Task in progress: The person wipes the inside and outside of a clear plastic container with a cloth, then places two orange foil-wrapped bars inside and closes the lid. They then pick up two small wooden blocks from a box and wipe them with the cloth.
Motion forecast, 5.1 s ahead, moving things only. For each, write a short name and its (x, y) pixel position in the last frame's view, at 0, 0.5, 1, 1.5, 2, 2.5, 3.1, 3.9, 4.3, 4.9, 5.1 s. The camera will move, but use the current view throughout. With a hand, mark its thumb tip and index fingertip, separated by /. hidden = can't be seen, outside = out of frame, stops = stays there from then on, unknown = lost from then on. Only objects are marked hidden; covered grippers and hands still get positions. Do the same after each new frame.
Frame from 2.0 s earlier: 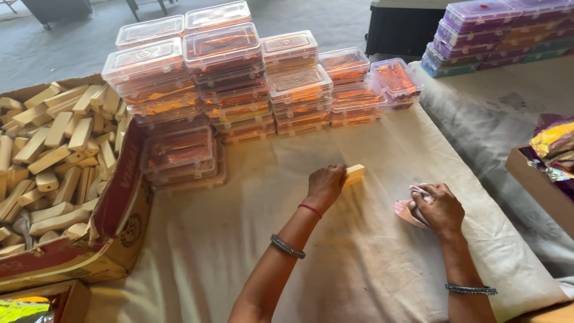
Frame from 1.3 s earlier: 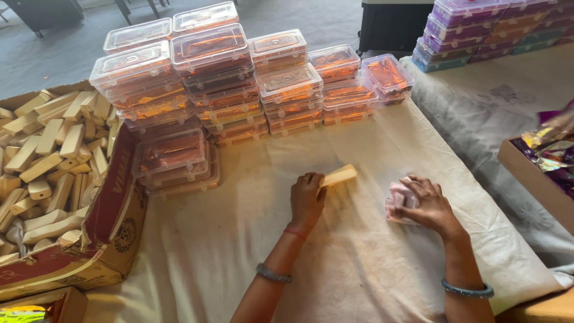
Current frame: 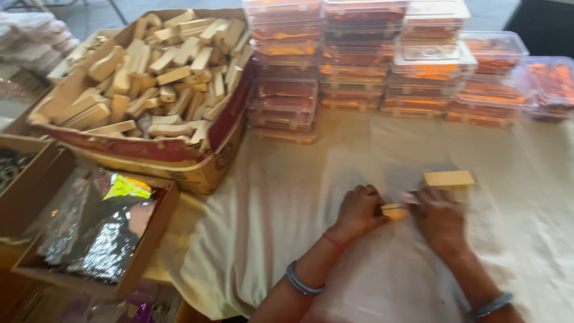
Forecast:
pale pink cloth: (412, 199) (404, 195) (423, 194) (394, 204) (424, 197) (400, 199) (385, 202) (415, 198) (408, 197) stops
small slotted wooden block: (395, 211) (394, 208) (402, 201) (400, 199) (398, 196) (389, 197) (408, 193) (399, 194) (392, 189) stops
left hand: (385, 220)/(380, 209) (386, 216)/(389, 198) (389, 199)/(390, 190) (389, 210)/(392, 174) (392, 204)/(391, 188) (394, 213)/(395, 188) (396, 212)/(395, 190) (399, 204)/(397, 187) (380, 184)/(389, 199) (387, 186)/(388, 203) (386, 188)/(386, 203)
right hand: (407, 204)/(413, 195) (404, 204)/(401, 188) (423, 198)/(428, 183) (398, 210)/(402, 191) (427, 195)/(430, 177) (401, 210)/(401, 189) (393, 215)/(388, 198) (419, 203)/(415, 182) (414, 198)/(414, 179) (409, 201)/(402, 180) (413, 198)/(413, 175)

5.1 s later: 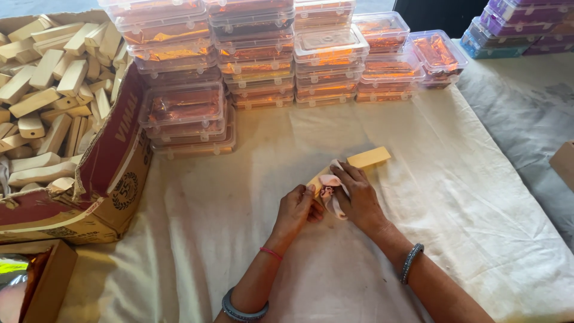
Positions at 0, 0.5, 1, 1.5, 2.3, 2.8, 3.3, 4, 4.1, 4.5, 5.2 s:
pale pink cloth: (332, 188) (328, 193) (314, 195) (320, 190) (330, 183) (319, 193) (314, 205) (310, 206) (320, 195) (312, 207) (307, 207)
small slotted wooden block: (318, 182) (315, 189) (316, 175) (307, 175) (319, 182) (326, 174) (317, 175) (303, 177) (305, 178) (306, 182) (307, 183)
left hand: (312, 185)/(316, 199) (305, 188)/(319, 189) (303, 184)/(315, 179) (293, 187)/(306, 172) (306, 190)/(323, 184) (307, 190)/(321, 187) (303, 180)/(323, 187) (293, 178)/(305, 176) (294, 179)/(309, 183) (295, 180)/(311, 173) (293, 180)/(307, 176)
right hand: (337, 189)/(333, 167) (331, 198)/(324, 178) (323, 208)/(309, 195) (330, 215)/(323, 181) (331, 198)/(320, 183) (330, 202)/(317, 190) (322, 221)/(309, 208) (312, 223)/(304, 212) (327, 208)/(318, 201) (322, 219)/(308, 204) (312, 228)/(300, 210)

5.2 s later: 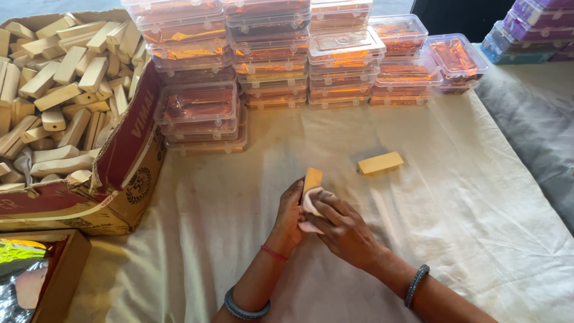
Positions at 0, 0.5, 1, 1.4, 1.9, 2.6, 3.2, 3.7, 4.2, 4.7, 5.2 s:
pale pink cloth: (311, 208) (354, 180) (326, 187) (309, 217) (302, 215) (307, 212) (310, 211) (309, 216) (305, 217) (308, 217) (314, 201)
small slotted wooden block: (312, 184) (327, 208) (307, 193) (312, 186) (305, 184) (302, 182) (308, 189) (309, 189) (302, 189) (308, 188) (307, 215)
left hand: (299, 181)/(312, 176) (322, 189)/(333, 196) (305, 179)/(322, 184) (300, 180)/(310, 172) (284, 176)/(306, 181) (296, 180)/(319, 189) (297, 180)/(310, 186) (291, 179)/(313, 185) (295, 182)/(302, 178) (295, 181)/(316, 188) (293, 179)/(324, 182)
right hand: (316, 229)/(305, 211) (356, 181)/(351, 171) (329, 203)/(324, 186) (318, 232)/(301, 222) (311, 230)/(300, 208) (314, 230)/(300, 216) (326, 228)/(304, 217) (325, 226)/(303, 214) (321, 232)/(301, 224) (328, 227)/(304, 217) (333, 220)/(308, 204)

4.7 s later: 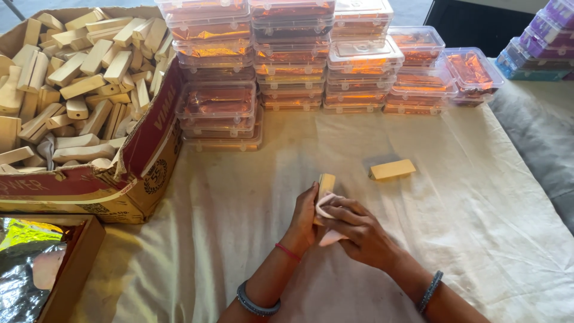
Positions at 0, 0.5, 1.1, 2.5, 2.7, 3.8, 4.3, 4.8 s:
pale pink cloth: (327, 215) (335, 201) (352, 208) (323, 219) (348, 192) (329, 209) (319, 230) (320, 216)
small slotted wooden block: (326, 189) (324, 215) (325, 199) (327, 190) (327, 217) (328, 188) (319, 188) (321, 184)
left hand: (313, 182)/(333, 190) (313, 179)/(343, 184) (315, 178)/(326, 186) (317, 178)/(337, 181) (336, 191)/(344, 195) (319, 183)/(332, 185) (316, 180)/(323, 179) (315, 182)/(327, 179)
right hand: (346, 227)/(325, 215) (351, 221)/(329, 203) (359, 231)/(343, 189) (328, 243)/(316, 224) (343, 210)/(342, 192) (335, 231)/(324, 217) (327, 246)/(312, 231) (330, 238)/(318, 220)

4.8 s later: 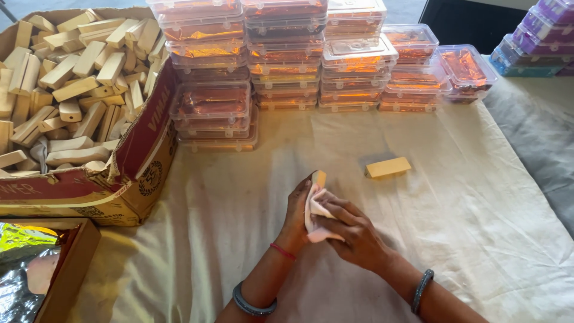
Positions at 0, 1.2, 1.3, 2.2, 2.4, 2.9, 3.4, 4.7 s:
pale pink cloth: (317, 214) (326, 218) (322, 224) (323, 217) (336, 211) (448, 161) (445, 164) (367, 190)
small slotted wooden block: (318, 182) (320, 189) (318, 190) (317, 190) (317, 196) (293, 176) (284, 189) (284, 189)
small slotted wooden block: (388, 168) (388, 168) (388, 168) (388, 168) (388, 168) (388, 168) (393, 169) (381, 180)
left hand: (312, 180)/(324, 177) (315, 182)/(332, 187) (310, 181)/(327, 184) (308, 181)/(314, 171) (321, 183)/(322, 176) (290, 187)/(287, 160) (382, 184)/(375, 155) (360, 208)/(353, 195)
right hand: (327, 235)/(315, 218) (333, 228)/(326, 211) (330, 238)/(320, 225) (329, 239)/(317, 228) (337, 228)/(328, 220) (439, 164)/(449, 154) (437, 168)/(444, 156) (368, 207)/(366, 190)

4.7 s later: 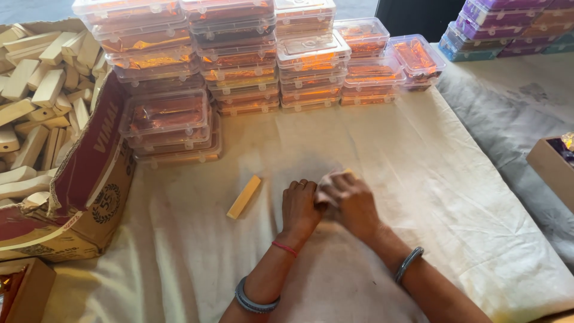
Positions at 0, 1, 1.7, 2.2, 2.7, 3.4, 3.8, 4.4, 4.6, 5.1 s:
pale pink cloth: (329, 187) (347, 172) (327, 190) (343, 171) (341, 174) (340, 173) (324, 181) (320, 195) (324, 190) (347, 169)
small slotted wooden block: (342, 175) (328, 181) (338, 172) (323, 185) (323, 185) (325, 186) (311, 185) (318, 169) stops
left hand: (325, 205)/(317, 193) (328, 192)/(320, 174) (328, 201)/(315, 159) (325, 197)/(325, 175) (324, 196)/(323, 174) (312, 177)/(323, 179) (304, 176)/(312, 183) (307, 171)/(316, 163) (311, 174)/(320, 165) (314, 177)/(314, 165)
right hand: (332, 203)/(328, 186) (349, 180)/(343, 167) (327, 202)/(324, 182) (344, 176)/(342, 164) (342, 186)/(335, 174) (342, 180)/(339, 166) (327, 198)/(317, 182) (328, 205)/(317, 190) (330, 200)/(317, 189) (347, 178)/(344, 166)

